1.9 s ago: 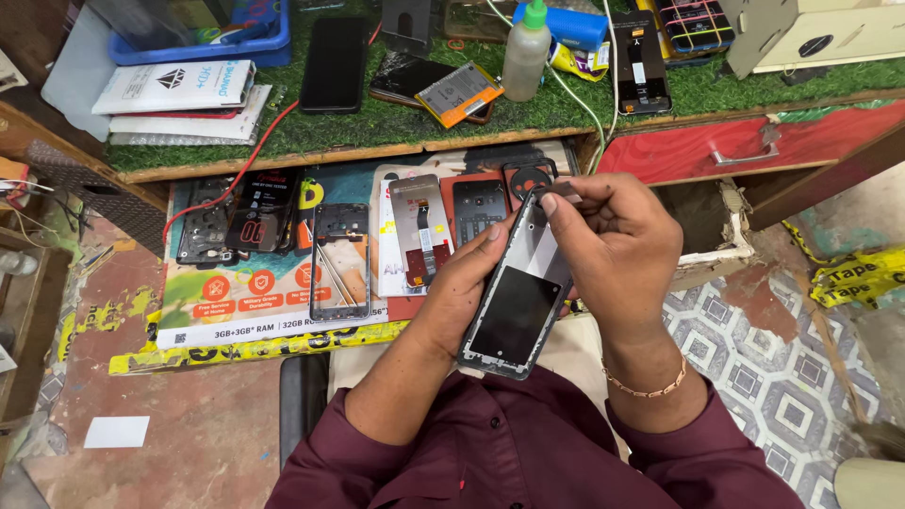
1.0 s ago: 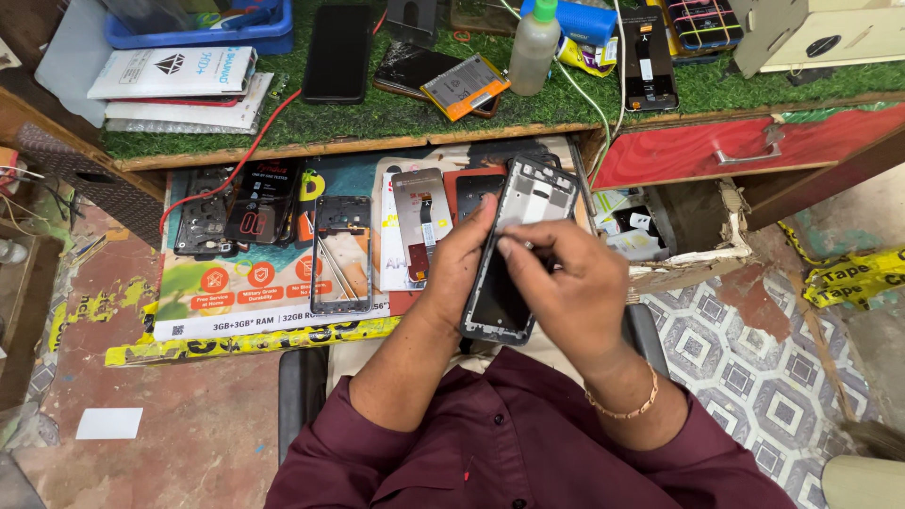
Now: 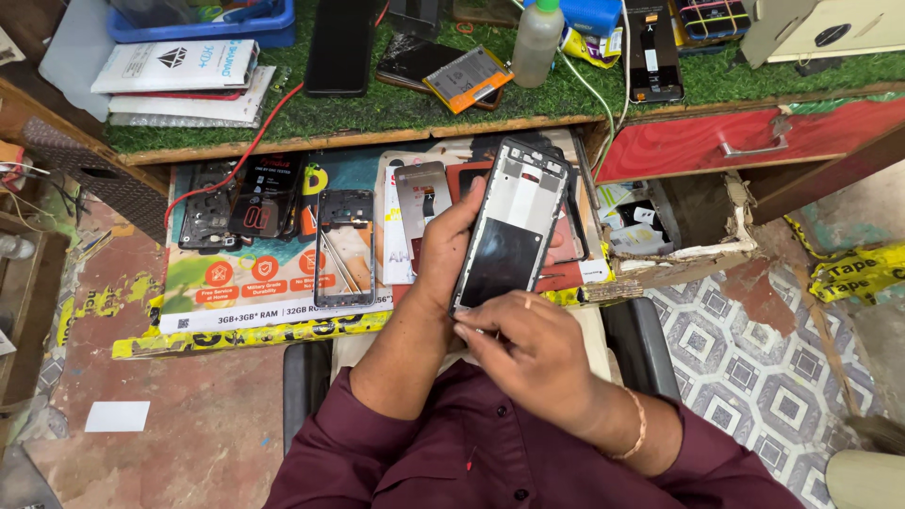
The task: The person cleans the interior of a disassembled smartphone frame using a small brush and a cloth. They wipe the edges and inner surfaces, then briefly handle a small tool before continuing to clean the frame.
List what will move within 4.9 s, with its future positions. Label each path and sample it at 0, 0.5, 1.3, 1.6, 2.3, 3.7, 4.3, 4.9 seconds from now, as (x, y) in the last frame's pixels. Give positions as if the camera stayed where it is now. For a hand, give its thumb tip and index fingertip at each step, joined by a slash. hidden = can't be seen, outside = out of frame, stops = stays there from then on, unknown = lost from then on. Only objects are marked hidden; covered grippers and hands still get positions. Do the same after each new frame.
black and silver smartphone frame: (511, 230) (523, 264) (566, 212) (563, 208) (558, 199) (564, 213) (575, 233) (574, 243)
small thin metal scraping tool: (474, 327) (585, 190) (558, 200) (513, 205) (502, 209) (503, 227) (510, 227) (515, 252)
left hand: (473, 177)/(540, 194) (508, 185)/(572, 229) (468, 188)/(519, 171) (472, 198)/(518, 179) (475, 201)/(516, 180) (476, 217)/(514, 197) (485, 210)/(531, 198) (486, 209)/(535, 202)
right hand: (463, 331)/(471, 320) (570, 193)/(573, 183) (556, 211)/(557, 194) (509, 211)/(515, 194) (504, 214)/(509, 204) (504, 230)/(505, 217) (512, 235)/(512, 221) (516, 258)/(516, 244)

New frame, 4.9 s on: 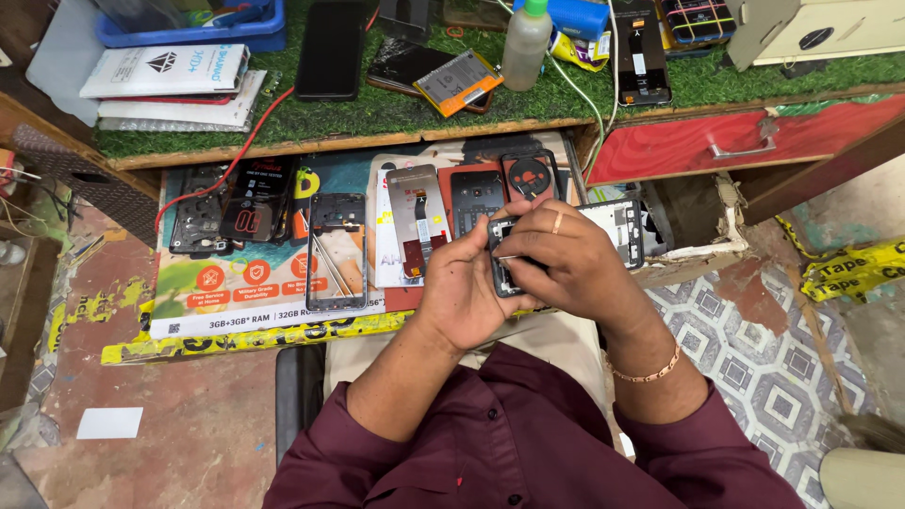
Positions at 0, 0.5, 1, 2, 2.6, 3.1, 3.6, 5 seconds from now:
black and silver smartphone frame: (566, 247) (563, 246) (557, 242) (565, 222) (566, 218) (563, 212) (572, 227) (574, 239)
small thin metal scraping tool: (506, 257) (506, 249) (505, 274) (505, 231) (504, 234) (500, 235) (505, 240) (557, 240)
right hand: (508, 263)/(506, 249) (508, 258)/(507, 247) (502, 286)/(501, 273) (506, 238)/(513, 229) (511, 239)/(517, 232) (507, 238)/(511, 230) (512, 244)/(509, 233) (549, 247)/(557, 229)

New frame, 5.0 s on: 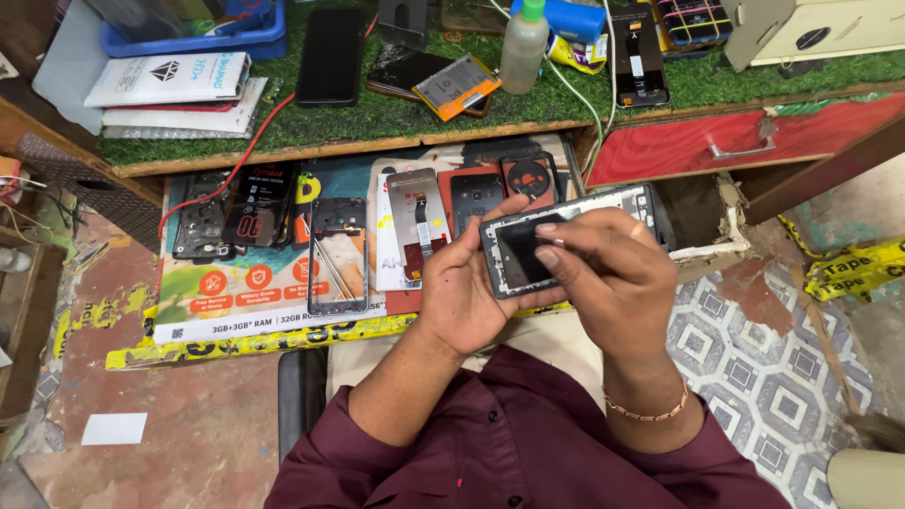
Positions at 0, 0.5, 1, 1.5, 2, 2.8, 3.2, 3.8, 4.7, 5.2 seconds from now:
black and silver smartphone frame: (568, 240) (546, 218) (543, 211) (546, 208) (555, 226) (565, 244) (560, 233) (545, 252) (485, 269) (494, 268)
small thin metal scraping tool: (552, 242) (515, 232) (512, 238) (496, 243) (499, 241) (508, 239) (513, 237) (560, 177) (524, 222) (484, 223)
left hand: (470, 215)/(524, 196) (469, 229)/(509, 201) (464, 230)/(502, 200) (466, 236)/(503, 208) (472, 236)/(510, 211) (472, 225)/(523, 210) (468, 223)/(512, 206) (450, 212)/(512, 198) (391, 224)/(475, 166) (419, 230)/(491, 175)
right hand: (544, 248)/(551, 231) (508, 233)/(517, 224) (503, 240)/(516, 234) (495, 249)/(506, 242) (503, 245)/(511, 236) (510, 272)/(512, 265) (505, 285)/(500, 257) (583, 222)/(589, 216) (525, 232)/(521, 206) (479, 231)/(486, 211)

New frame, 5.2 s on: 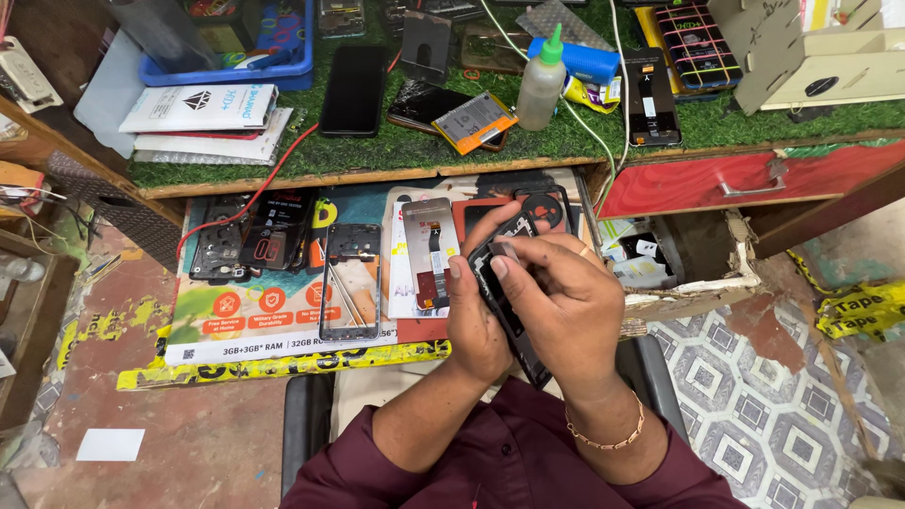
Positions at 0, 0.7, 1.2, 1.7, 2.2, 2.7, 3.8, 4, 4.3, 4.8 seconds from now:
black and silver smartphone frame: (515, 297) (516, 288) (514, 292) (524, 294) (521, 296) (518, 300) (534, 342) stops
small thin metal scraping tool: (506, 253) (485, 270) (494, 266) (502, 272) (494, 272) (517, 262) (526, 260) (517, 270) stops
left hand: (445, 258)/(513, 208) (453, 278)/(507, 218) (452, 283)/(510, 223) (469, 285)/(524, 231) (465, 275)/(526, 227) (463, 291)/(523, 232) (475, 254)/(544, 237) (473, 252)/(553, 238) (472, 254)/(551, 239) (487, 262)/(554, 240)
right hand: (501, 260)/(509, 242) (492, 275)/(499, 262) (492, 277)/(502, 268) (506, 279)/(514, 272) (500, 276)/(506, 270) (519, 265)/(524, 263) (530, 265)/(532, 248) (521, 281)/(525, 258) (515, 276)/(522, 257) (518, 274)/(523, 257)

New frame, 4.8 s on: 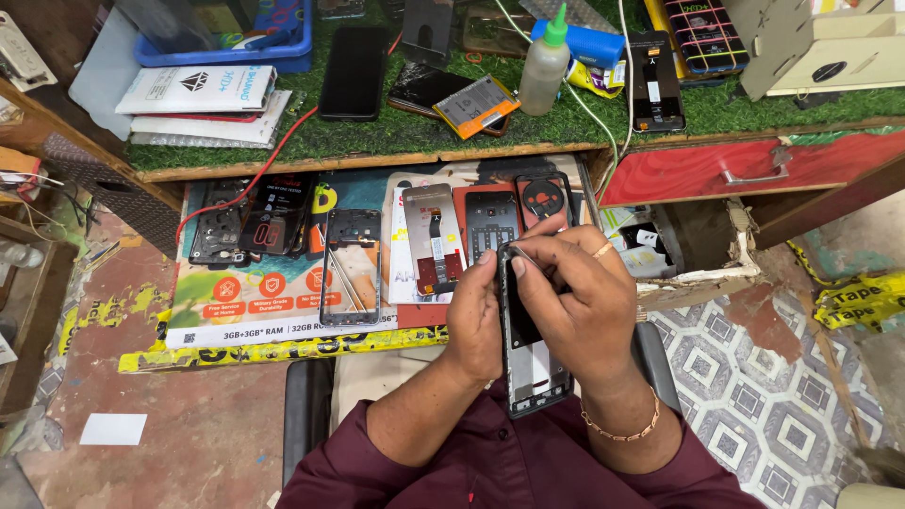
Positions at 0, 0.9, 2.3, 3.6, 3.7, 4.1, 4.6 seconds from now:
black and silver smartphone frame: (534, 328) (532, 326) (515, 326) (503, 299) (505, 295) (504, 283) (504, 284)
small thin metal scraping tool: (520, 253) (540, 238) hidden hidden hidden hidden hidden
left hand: (488, 250)/(556, 227) (495, 257)/(552, 234) (498, 241)/(541, 259) (490, 214)/(544, 214) (490, 216)/(543, 214) (484, 209)/(538, 204) (487, 206)/(538, 202)
right hand: (518, 262)/(523, 244) (542, 241)/(550, 232) (522, 271)/(524, 258) (498, 282)/(497, 272) (486, 303)/(483, 293) (473, 324)/(474, 316) (474, 314)/(473, 307)

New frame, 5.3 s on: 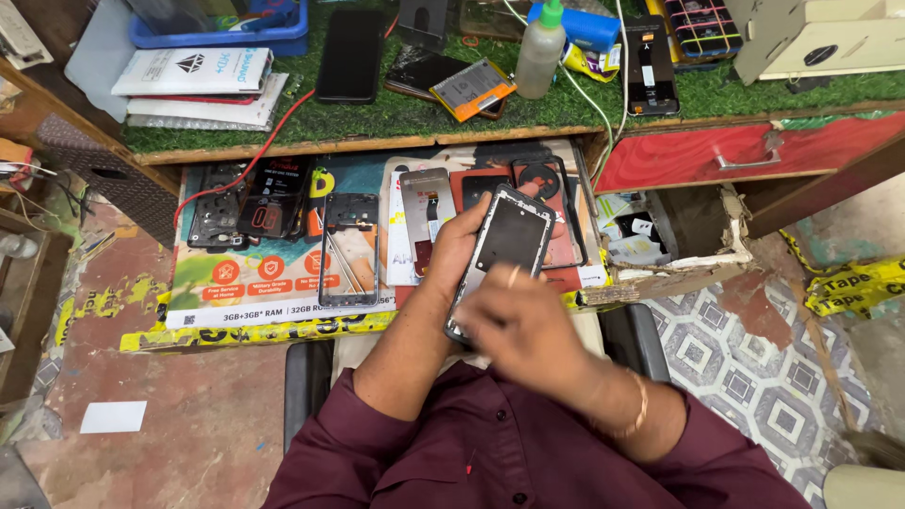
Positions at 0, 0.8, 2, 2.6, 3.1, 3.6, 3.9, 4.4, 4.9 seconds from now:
black and silver smartphone frame: (501, 266) (508, 279) (504, 263) (514, 302) (526, 302) stops
small thin metal scraping tool: hidden (520, 188) hidden (592, 224) (554, 203) (532, 243) (533, 242) (549, 227) (545, 228)
left hand: (484, 193)/(535, 189) (497, 196)/(540, 213) (480, 183)/(535, 165) (498, 201)/(567, 199) (508, 214)/(564, 232) (505, 208)/(554, 195) (507, 216)/(556, 205) (511, 208)/(565, 208) (512, 226)/(548, 233)
right hand: (466, 318)/(469, 313) (520, 194)/(527, 192) (471, 344)/(468, 338) (604, 227)/(610, 215) (554, 210)/(564, 196) (531, 246)/(542, 235) (528, 245)/(537, 232) (538, 235)/(545, 219) (537, 233)/(546, 224)

